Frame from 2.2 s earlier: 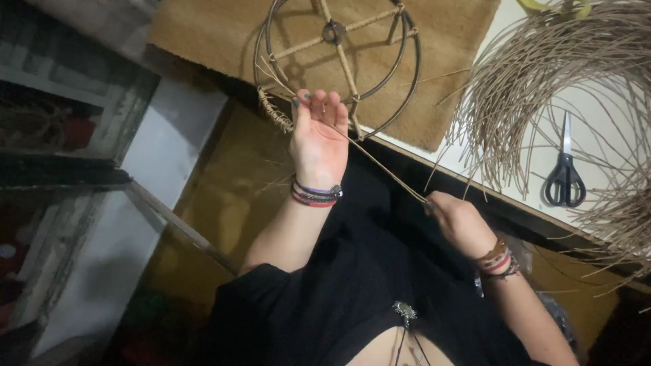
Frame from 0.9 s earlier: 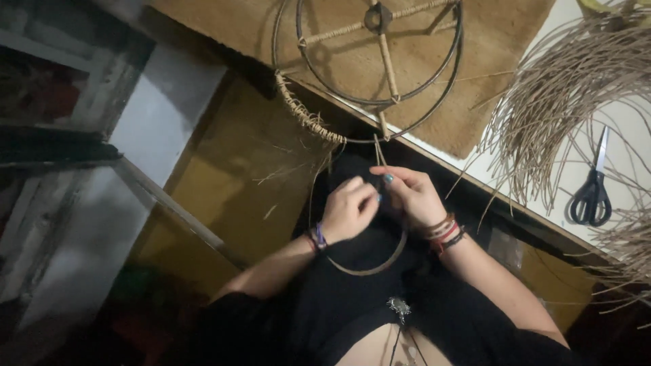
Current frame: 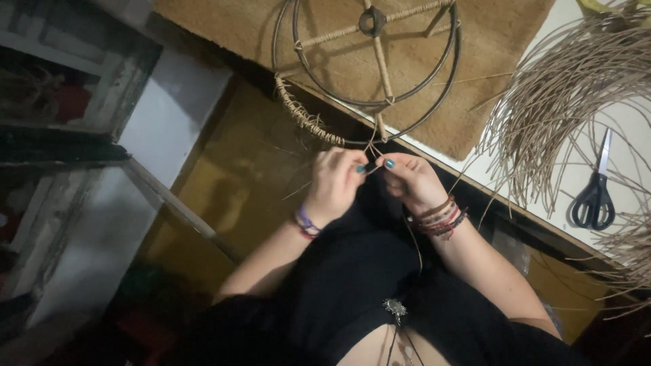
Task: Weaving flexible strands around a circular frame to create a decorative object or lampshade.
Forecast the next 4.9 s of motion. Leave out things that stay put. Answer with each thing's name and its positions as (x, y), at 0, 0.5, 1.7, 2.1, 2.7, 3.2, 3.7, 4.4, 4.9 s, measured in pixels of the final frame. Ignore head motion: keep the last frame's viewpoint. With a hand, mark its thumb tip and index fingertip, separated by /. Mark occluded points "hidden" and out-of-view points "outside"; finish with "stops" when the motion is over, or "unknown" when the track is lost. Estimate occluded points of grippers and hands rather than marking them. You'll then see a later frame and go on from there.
thin tan weaving strand: (374, 166) (374, 160) (365, 184) (366, 173) (362, 176) (314, 184) hidden hidden hidden
thin tan weaving strand: hidden hidden hidden hidden hidden hidden hidden (487, 187) (438, 193)
left hand: (361, 167)/(365, 162) (376, 155)/(382, 141) (345, 169)/(358, 164) (361, 146)/(377, 148) (366, 144)/(364, 138) (320, 159)/(322, 156) (409, 172)/(430, 168) (480, 208)/(484, 210) (393, 162)/(403, 168)
right hand: (385, 162)/(378, 164) (376, 162)/(368, 163) (365, 170)/(360, 183) (378, 145)/(375, 132) (375, 141)/(375, 137) (374, 143)/(373, 139) (483, 194)/(476, 185) (505, 173)/(500, 146) (590, 146)/(574, 145)

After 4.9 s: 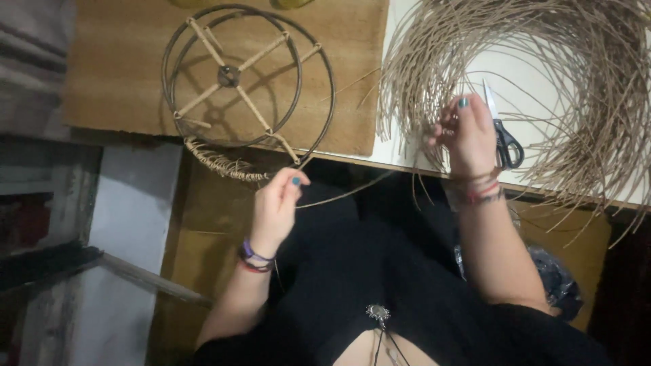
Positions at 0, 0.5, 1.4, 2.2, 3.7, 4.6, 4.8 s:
thin tan weaving strand: (351, 191) (378, 191) (297, 182) (313, 203) (291, 184) (282, 180) (285, 179)
left hand: (294, 180)/(306, 182) (340, 150)/(353, 134) (219, 148)/(224, 134) (289, 208)/(299, 180) (281, 187)/(284, 178) (246, 147)/(250, 148) (235, 139)/(241, 138)
right hand: (463, 102)/(450, 107) (409, 211)/(403, 205) (395, 227)/(389, 228) (349, 187)/(338, 185) (304, 180)/(298, 181) (300, 187)/(292, 186) (307, 189)/(298, 190)

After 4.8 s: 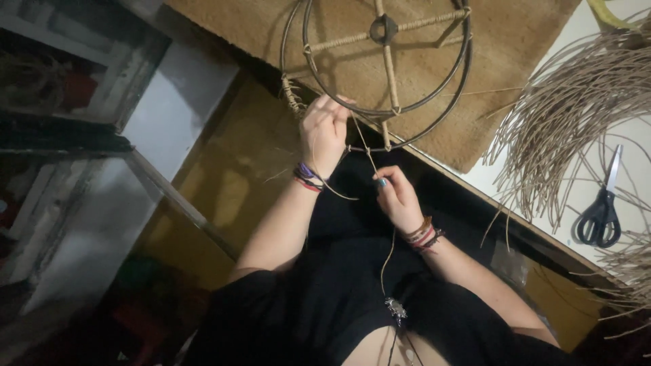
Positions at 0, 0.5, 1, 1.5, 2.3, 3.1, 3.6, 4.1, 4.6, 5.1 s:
thin tan weaving strand: (372, 163) (368, 187) (373, 194) (379, 200) (322, 192) hidden hidden hidden hidden hidden
thin tan weaving strand: hidden hidden hidden hidden hidden hidden (547, 198) (485, 213) (467, 227) (472, 222)
left hand: (349, 102)/(353, 103) (371, 203)/(361, 206) (363, 151)/(382, 155) (367, 151)/(376, 155) (321, 158)/(321, 155) (528, 199)/(530, 201) (523, 228)/(514, 226) (411, 155)/(405, 163) (441, 187)/(463, 187) (482, 188)/(507, 189)
right hand: (384, 180)/(374, 176) (374, 184)/(356, 181) (389, 170)/(386, 159) (370, 151)/(374, 149) (357, 164)/(358, 150) (560, 238)/(557, 230) (623, 200)/outside (633, 233)/outside (518, 233)/(499, 221) (473, 234)/(460, 235)

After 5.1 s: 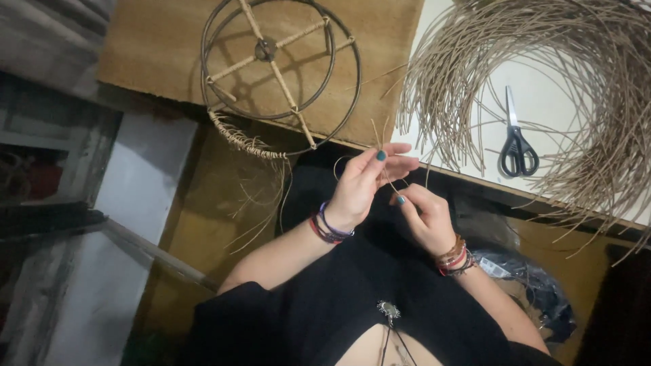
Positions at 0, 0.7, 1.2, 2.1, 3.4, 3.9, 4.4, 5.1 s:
thin tan weaving strand: (392, 185) (359, 168) (345, 167) (288, 190) (321, 158) (309, 169) (307, 162) (309, 159)
left hand: (383, 152)/(406, 147) (294, 102)/(310, 100) (276, 113)/(294, 108) (311, 170)/(290, 140) (304, 138)/(308, 146) (291, 174)/(295, 162) (296, 151)/(304, 152) (269, 125)/(276, 126)
right hand: (399, 196)/(391, 201) (418, 217)/(419, 225) (409, 213)/(406, 220) (305, 157)/(296, 153) (322, 167)/(324, 150) (316, 167)/(311, 170) (315, 162)/(310, 162) (325, 170)/(320, 170)

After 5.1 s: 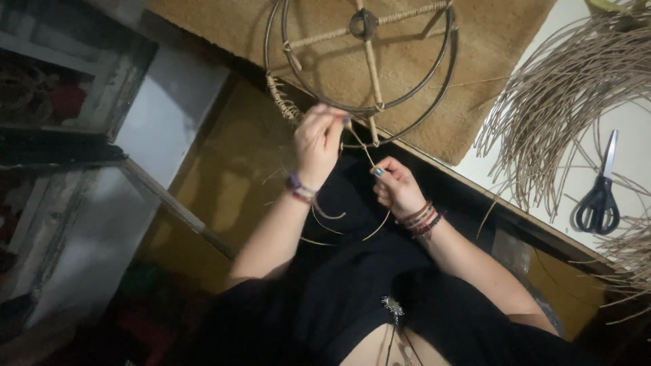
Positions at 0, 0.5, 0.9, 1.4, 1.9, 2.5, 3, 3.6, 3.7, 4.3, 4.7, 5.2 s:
thin tan weaving strand: (369, 158) (365, 185) (361, 193) (360, 193) (328, 187) hidden hidden hidden hidden hidden hidden hidden
thin tan weaving strand: hidden hidden hidden hidden hidden hidden (573, 214) (484, 173) (476, 183) (478, 270) (470, 255) (448, 209)
left hand: (342, 115)/(348, 118) (346, 173)/(358, 157) (363, 155)/(369, 150) (349, 150)/(355, 153) (332, 198)/(325, 195) (554, 191)/(556, 191) (605, 242)/(606, 242) (435, 167)/(441, 167) (443, 175)/(452, 173) (505, 184)/(517, 197) (480, 207)/(484, 216) (422, 167)/(446, 152)
right hand: (378, 170)/(373, 168) (362, 171)/(358, 179) (371, 148)/(371, 142) (368, 147)/(370, 143) (411, 197)/(406, 191) (543, 230)/(537, 223) (583, 205)/(567, 185) outside (644, 154)/(622, 158) (566, 251)/(557, 238) (470, 239)/(460, 217) (459, 225)/(453, 220)

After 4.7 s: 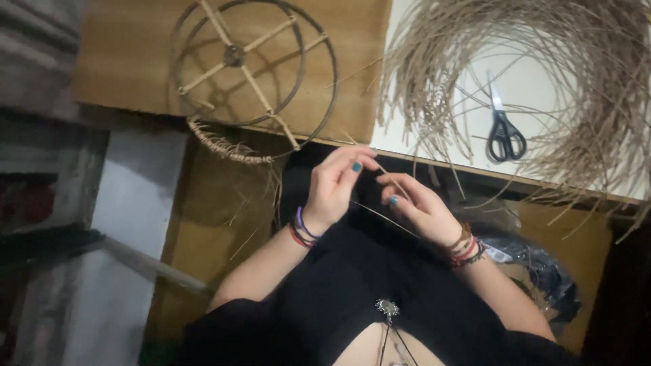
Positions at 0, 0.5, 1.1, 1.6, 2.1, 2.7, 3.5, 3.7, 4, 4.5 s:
thin tan weaving strand: (387, 208) (351, 174) (343, 166) (314, 166) (320, 227) (323, 195) (302, 166) (293, 169) stops
left hand: (362, 161)/(374, 168) (310, 145)/(327, 127) (292, 132)/(305, 124) (217, 116)/(219, 110) (259, 183)/(287, 185) (296, 167)/(296, 165) (282, 147)/(274, 125) (271, 168)/(268, 147) (296, 200)/(274, 151) (296, 180)/(285, 154)
right hand: (392, 197)/(378, 182) (370, 186)/(364, 184) (387, 179)/(377, 180) (390, 209)/(388, 211) (372, 194)/(363, 195) (294, 165)/(281, 129) (306, 167)/(300, 165) (305, 165)/(301, 170) (301, 166)/(296, 171) (297, 170)/(295, 174)

